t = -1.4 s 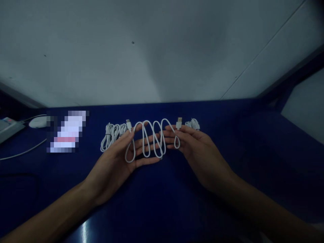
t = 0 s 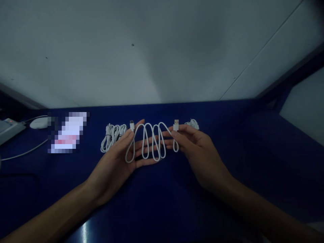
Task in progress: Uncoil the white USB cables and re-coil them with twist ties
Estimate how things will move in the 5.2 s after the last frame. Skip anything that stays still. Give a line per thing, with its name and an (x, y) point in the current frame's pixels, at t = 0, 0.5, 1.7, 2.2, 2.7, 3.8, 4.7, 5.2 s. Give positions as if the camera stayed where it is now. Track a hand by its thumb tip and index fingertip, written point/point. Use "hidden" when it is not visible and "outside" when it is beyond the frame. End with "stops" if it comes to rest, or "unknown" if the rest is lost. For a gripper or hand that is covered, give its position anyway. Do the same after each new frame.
white USB cable: (152, 142) (154, 143) (152, 147) (151, 153) (152, 154) (153, 158) (155, 160) (156, 160)
left hand: (137, 131)/(144, 122) (141, 135)/(145, 121) (158, 145)/(163, 133) (155, 142)/(165, 134) (154, 148)/(163, 133) (157, 147)/(167, 146) (153, 150)/(163, 148) (154, 150)/(166, 149)
right hand: (170, 130)/(166, 131) (170, 131)/(169, 133) (154, 149)/(158, 147) (155, 150)/(153, 147) (158, 145)/(152, 142) (154, 153)/(159, 154) (153, 153)/(154, 143) (154, 153)/(155, 143)

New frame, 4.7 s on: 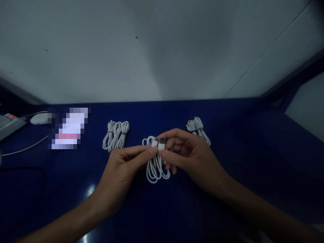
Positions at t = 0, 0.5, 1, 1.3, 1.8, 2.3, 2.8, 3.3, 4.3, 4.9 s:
right hand: (156, 154)/(157, 144) (156, 154)/(157, 144) (156, 153)/(157, 144) (158, 151)/(157, 143) (156, 151)/(156, 142) (157, 152)/(155, 143) (157, 151)/(154, 143) (156, 150)/(152, 143) (158, 154)/(160, 162) (159, 153)/(163, 162)

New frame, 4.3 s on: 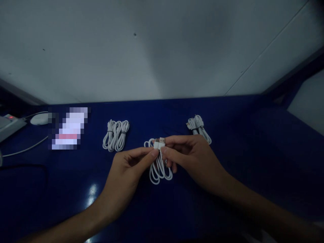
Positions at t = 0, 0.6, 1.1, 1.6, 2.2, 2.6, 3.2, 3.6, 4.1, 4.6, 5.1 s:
white USB cable: (159, 163) (160, 163) (159, 163) (158, 162) (152, 156) (151, 154) (151, 152) (149, 152) (151, 151) stops
left hand: (161, 154)/(170, 151) (157, 153)/(168, 151) (158, 152)/(169, 151) (156, 150)/(165, 148) (151, 140)/(160, 144) (143, 137)/(158, 142) (141, 139)/(158, 146) (138, 138)/(138, 158) (135, 137)/(134, 157) (133, 136)/(132, 153) (135, 136)/(134, 155)
right hand: (159, 154)/(161, 162) (160, 152)/(164, 162) (161, 152)/(165, 163) (158, 153)/(157, 155) (162, 145)/(163, 147) (163, 146)/(164, 147) (166, 146)/(162, 138) (165, 138)/(158, 140) (178, 124)/(170, 126) (173, 130)/(168, 138) (160, 144)/(160, 146)

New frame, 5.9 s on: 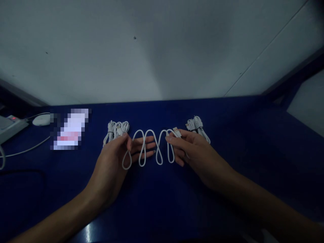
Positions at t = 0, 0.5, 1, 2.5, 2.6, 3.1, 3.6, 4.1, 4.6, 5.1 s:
left hand: (131, 134)/(132, 151) (134, 134)/(138, 151) (134, 135)/(135, 152) (135, 133)/(139, 147) (135, 133)/(138, 147) (134, 132)/(138, 148) (133, 132)/(136, 146) (134, 132)/(138, 148) (146, 137)/(145, 157) (142, 129)/(150, 117)
right hand: (163, 138)/(172, 148) (164, 137)/(170, 146) (165, 133)/(168, 145) (169, 137)/(166, 128) (168, 137)/(166, 130) (164, 142)/(173, 151) (164, 138)/(166, 147) (167, 132)/(166, 142) (161, 139)/(162, 149) (158, 143)/(160, 147)

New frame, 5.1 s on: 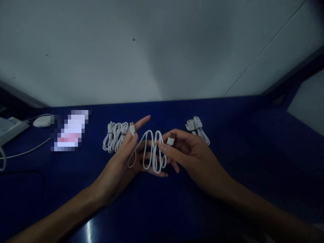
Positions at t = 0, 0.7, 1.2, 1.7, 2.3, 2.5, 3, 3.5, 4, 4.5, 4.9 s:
white USB cable: (152, 152) (150, 156) (151, 155) (150, 174) (158, 172) (157, 167) (162, 167) (160, 168) (158, 171) (158, 166) (163, 164)
left hand: (140, 131)/(148, 118) (160, 147)/(162, 134) (158, 160)/(158, 163) (159, 155)/(152, 186) (162, 156)/(159, 183) (158, 154)/(151, 179) (157, 161)/(154, 179) (159, 156)/(158, 182) (161, 156)/(149, 185) (160, 156)/(153, 181) (161, 158)/(157, 184)
right hand: (156, 144)/(158, 148) (154, 151)/(151, 150) (164, 146)/(163, 138) (158, 160)/(165, 169) (160, 153)/(167, 173) (157, 150)/(165, 171) (156, 148)/(173, 172) (158, 149)/(169, 173) (156, 152)/(166, 174) (159, 150)/(167, 166) (156, 148)/(173, 171)

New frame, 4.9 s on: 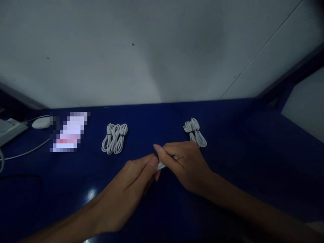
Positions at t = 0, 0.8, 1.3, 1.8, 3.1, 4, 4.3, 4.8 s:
white USB cable: (161, 165) (156, 158) (159, 162) (164, 168) (156, 181) (156, 190) (161, 184) (163, 170)
left hand: (159, 159)/(155, 185) (153, 153)/(153, 177) (155, 155)/(157, 175) (161, 162)/(158, 185) (163, 162)/(170, 201) (165, 167)/(165, 209) (168, 177)/(148, 200) (164, 164)/(159, 188)
right hand: (154, 149)/(170, 171) (151, 152)/(157, 163) (154, 143)/(154, 160) (153, 147)/(160, 170) (161, 159)/(169, 172) unknown

